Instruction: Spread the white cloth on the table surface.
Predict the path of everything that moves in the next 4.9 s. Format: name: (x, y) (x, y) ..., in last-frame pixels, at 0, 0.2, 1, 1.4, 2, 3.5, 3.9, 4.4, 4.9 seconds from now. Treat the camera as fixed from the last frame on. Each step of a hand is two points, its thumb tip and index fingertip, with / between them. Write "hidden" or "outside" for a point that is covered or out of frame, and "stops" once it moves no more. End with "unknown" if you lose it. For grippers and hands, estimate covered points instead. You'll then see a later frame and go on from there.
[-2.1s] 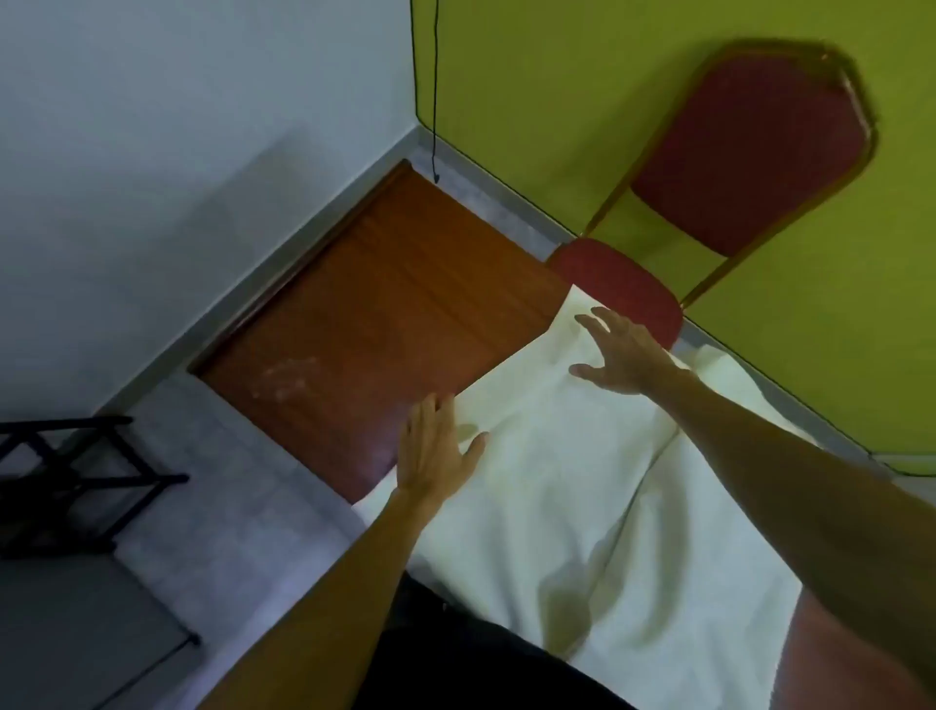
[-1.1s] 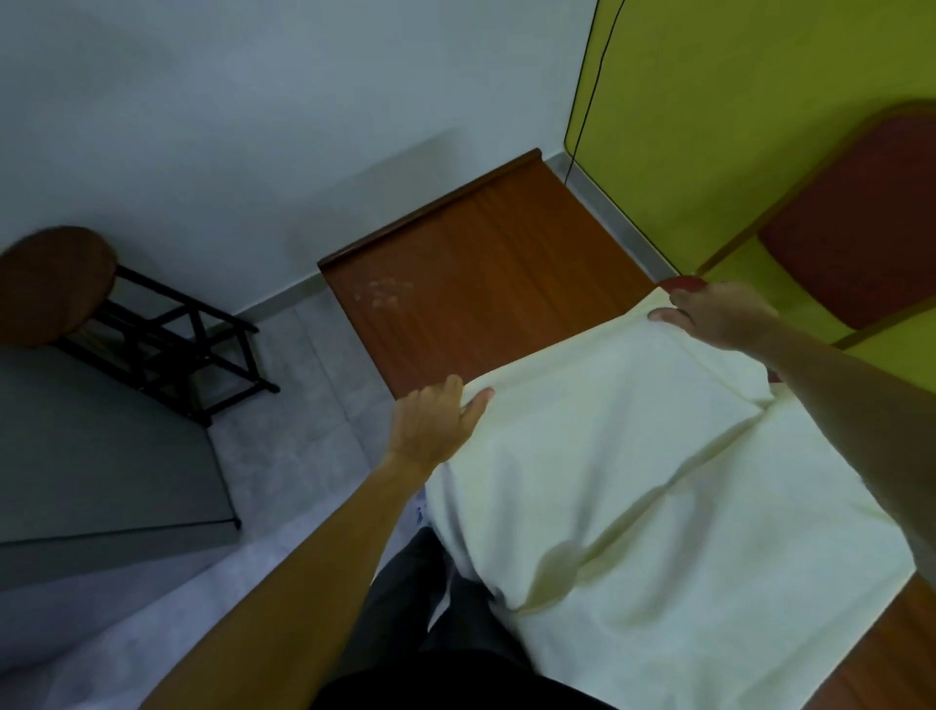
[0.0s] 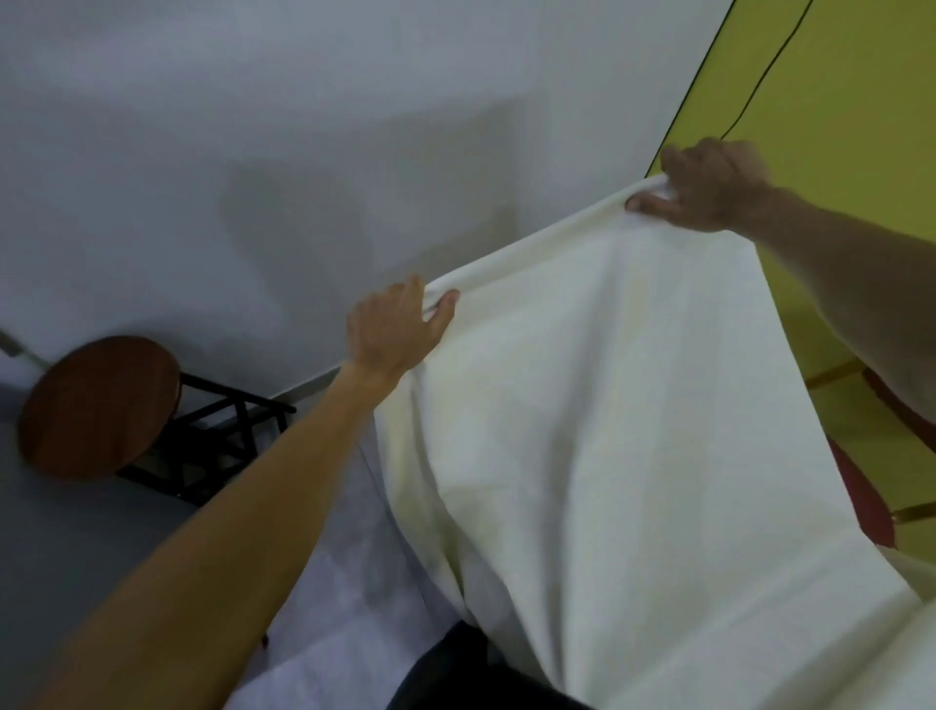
white tablecloth: (651, 490) (612, 445) (658, 541) (681, 564) (670, 552) (645, 561) (670, 617) stops
left hand: (447, 293)/(410, 314) (436, 268)/(411, 274) (499, 436)/(477, 404) (558, 494)/(529, 445) (554, 443)/(525, 402) (549, 416)/(519, 376) (711, 460)/(696, 401) (880, 684)/(883, 594) outside
right hand: (625, 206)/(683, 174) (602, 182)/(649, 174) (610, 374)/(635, 337) (636, 436)/(637, 389) (624, 380)/(624, 341) (603, 342)/(624, 310) (785, 450)/(834, 435) outside outside

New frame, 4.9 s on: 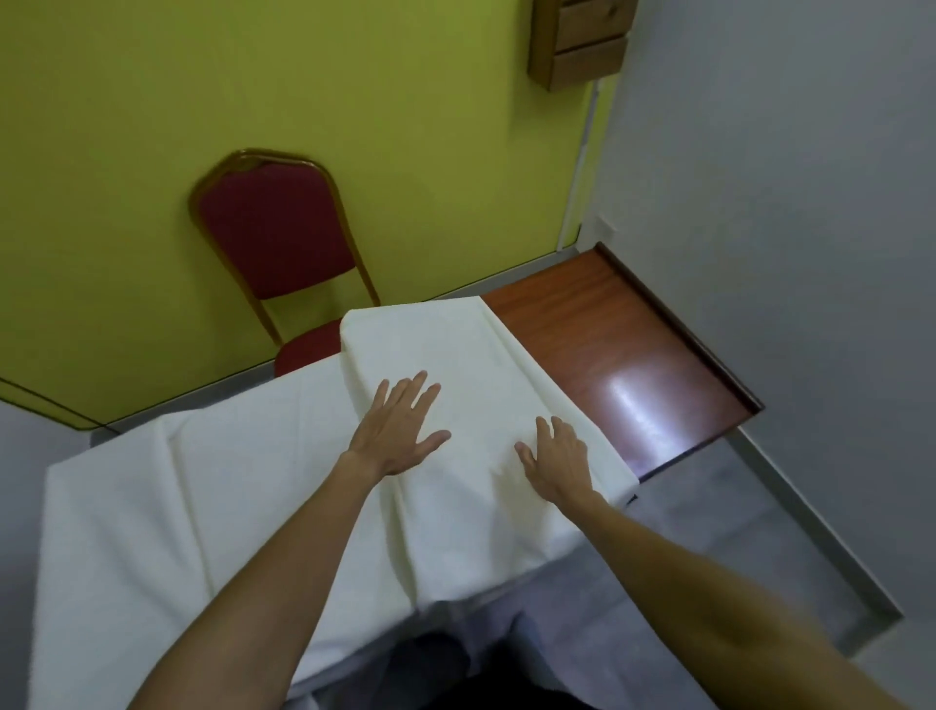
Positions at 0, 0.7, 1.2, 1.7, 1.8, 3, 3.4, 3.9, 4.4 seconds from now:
white tablecloth: (380, 505) (421, 464) (461, 436) (561, 377) (583, 360) (593, 372) (595, 352) stops
left hand: (447, 429)/(432, 387) (528, 372)/(534, 348) (556, 340)/(521, 324) (656, 252)/(620, 236) (678, 234)/(638, 219) (651, 319)/(634, 285) (667, 345)/(635, 310) (736, 329)/(674, 312) (715, 318)/(644, 327)
right hand: (522, 444)/(540, 428) (606, 469)/(616, 472) (637, 434)/(641, 453) (761, 356)/(770, 372) (780, 341)/(789, 359) (736, 346)/(757, 340) (744, 339)/(759, 330) (764, 309)/(761, 295) (692, 267)/(665, 254)

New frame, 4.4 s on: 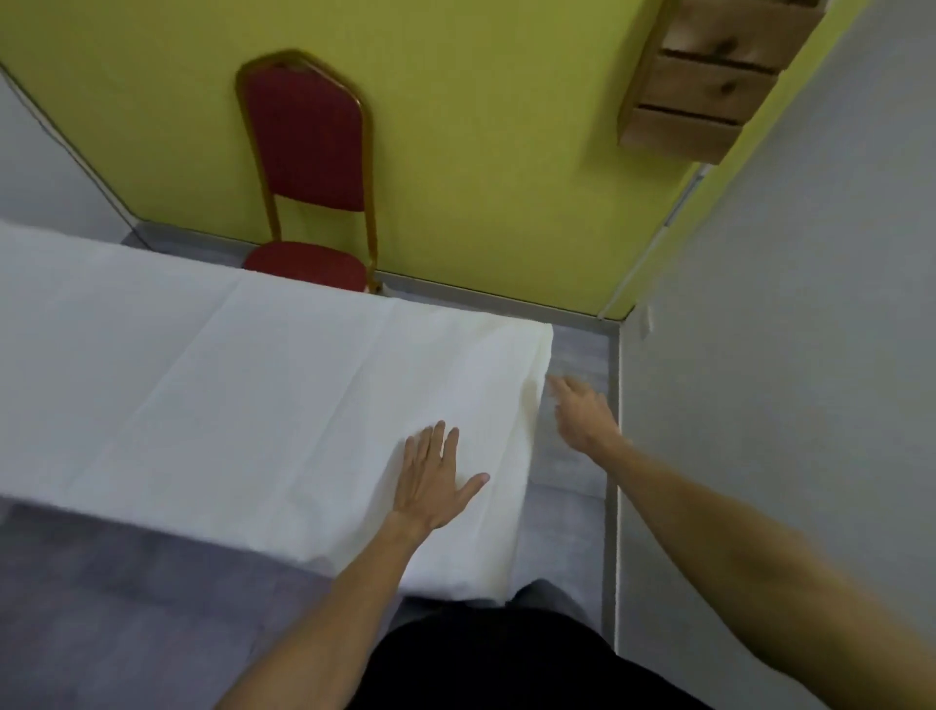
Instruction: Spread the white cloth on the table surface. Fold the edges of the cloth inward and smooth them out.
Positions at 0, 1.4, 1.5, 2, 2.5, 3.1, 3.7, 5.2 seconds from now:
white tablecloth: (241, 403) (314, 368) (297, 368) (232, 359) (229, 366) (234, 349) (190, 340) (233, 347)
left hand: (486, 472)/(451, 431) (479, 562)/(460, 555) (449, 560)/(427, 556) (277, 492)/(274, 508) (325, 482)/(272, 500) (378, 466)/(340, 467) (249, 439)/(224, 455) (332, 429)/(300, 425)
right hand: (564, 409)/(551, 377) (487, 343)/(484, 339) (466, 339)/(472, 331) (376, 300)/(378, 281) (365, 333)/(342, 316) (412, 356)/(385, 358) (293, 294)/(269, 308) (372, 349)/(343, 355)

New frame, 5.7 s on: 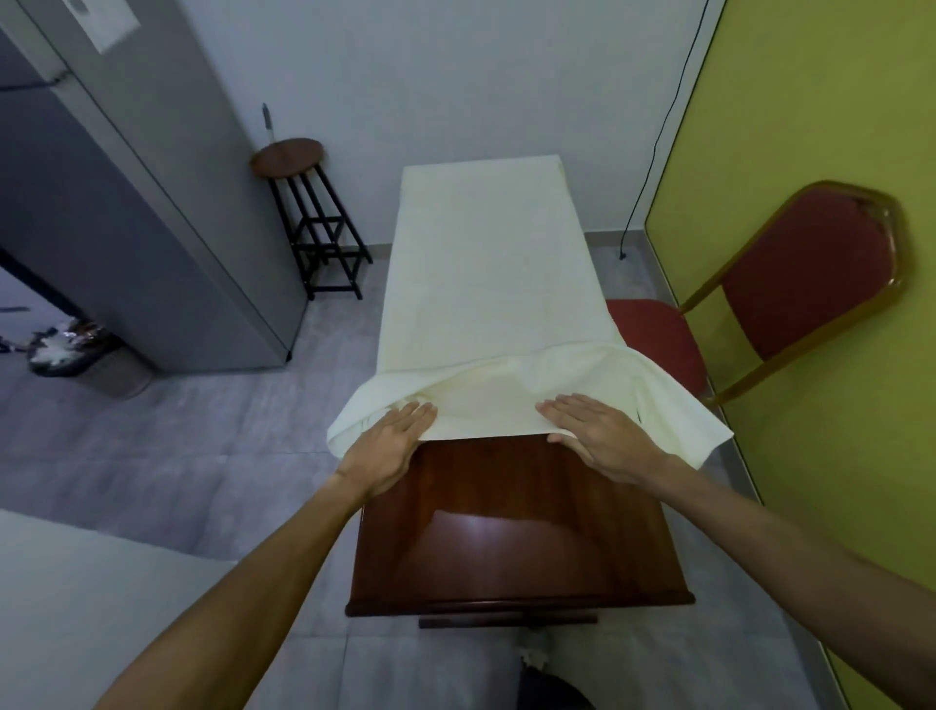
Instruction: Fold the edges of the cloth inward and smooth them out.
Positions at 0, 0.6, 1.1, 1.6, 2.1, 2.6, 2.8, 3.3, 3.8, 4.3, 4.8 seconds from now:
white tablecloth: (494, 322) (491, 390) (502, 393) (503, 392) (504, 384) (510, 421) (513, 430) (507, 418) (508, 431) (496, 424) (495, 422)
left hand: (415, 436)/(429, 406) (397, 644)/(429, 586) (438, 657)/(422, 584) (379, 631)/(396, 584) outside/(354, 677) outside outside outside/(503, 634) (633, 666)/(628, 587) (610, 610)/(615, 589) (645, 619)/(644, 565)
right hand: (549, 431)/(541, 403) (576, 641)/(557, 593) (578, 648)/(584, 568) (606, 648)/(590, 582) (596, 636)/(564, 599) (614, 658)/(592, 615) (611, 655)/(595, 612) (638, 662)/(610, 620) outside/(659, 669) (697, 570)/(735, 559) (704, 573)/(703, 537)

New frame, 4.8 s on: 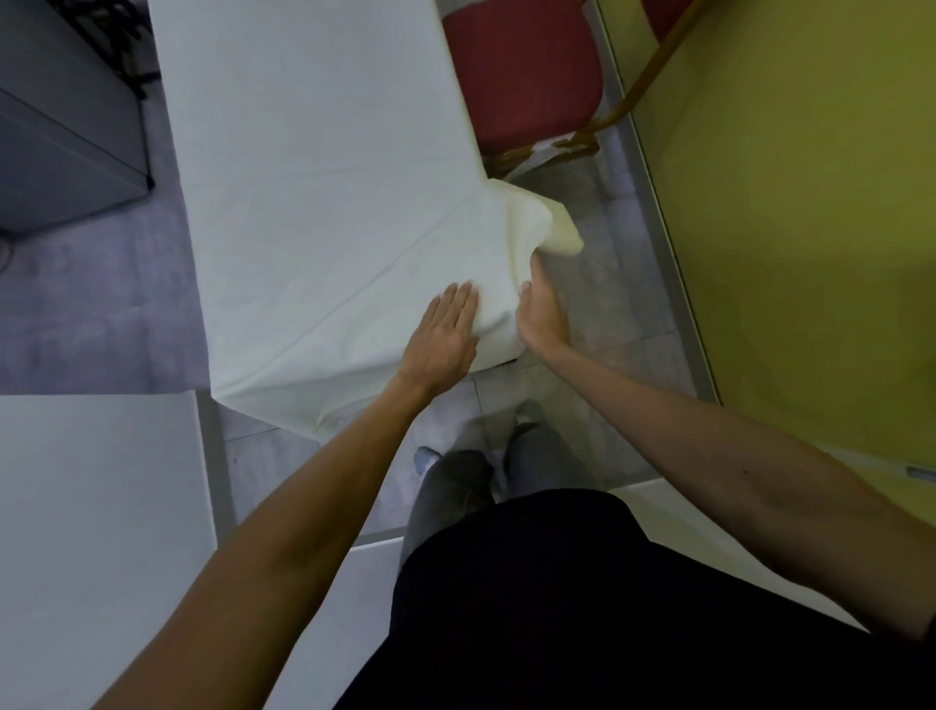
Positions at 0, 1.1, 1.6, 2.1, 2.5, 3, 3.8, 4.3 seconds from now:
white tablecloth: (336, 190) (327, 183) (305, 141) (298, 153) (357, 138) stops
left hand: (471, 337)/(468, 292) (462, 323)/(476, 264) (539, 322)/(574, 256) (521, 337)/(528, 276) (422, 350)/(406, 297) (410, 342)/(384, 302) (201, 314)/(204, 273) (242, 286)/(267, 248)
right hand: (525, 285)/(529, 253) (523, 286)/(511, 303) (623, 292)/(603, 307) (580, 304)/(606, 284) (474, 329)/(452, 292) (449, 329)/(455, 295) (305, 284)/(354, 264) (282, 303)/(330, 296)

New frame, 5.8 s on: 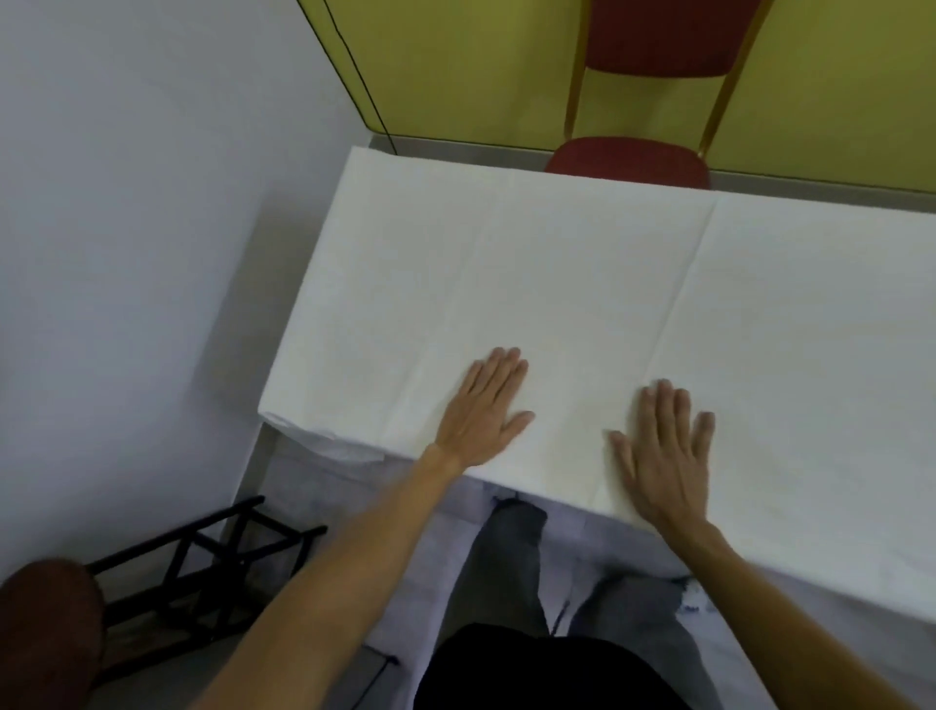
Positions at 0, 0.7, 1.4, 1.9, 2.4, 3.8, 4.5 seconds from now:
left hand: (523, 409)/(512, 364) (498, 244)/(488, 208) (418, 177)/(395, 153) (474, 228)/(458, 188) (531, 243)/(502, 214) outside outside/(921, 384)
right hand: (619, 434)/(654, 390) (632, 268)/(671, 241) (768, 214)/(829, 195) (684, 252)/(720, 212) outside outside outside

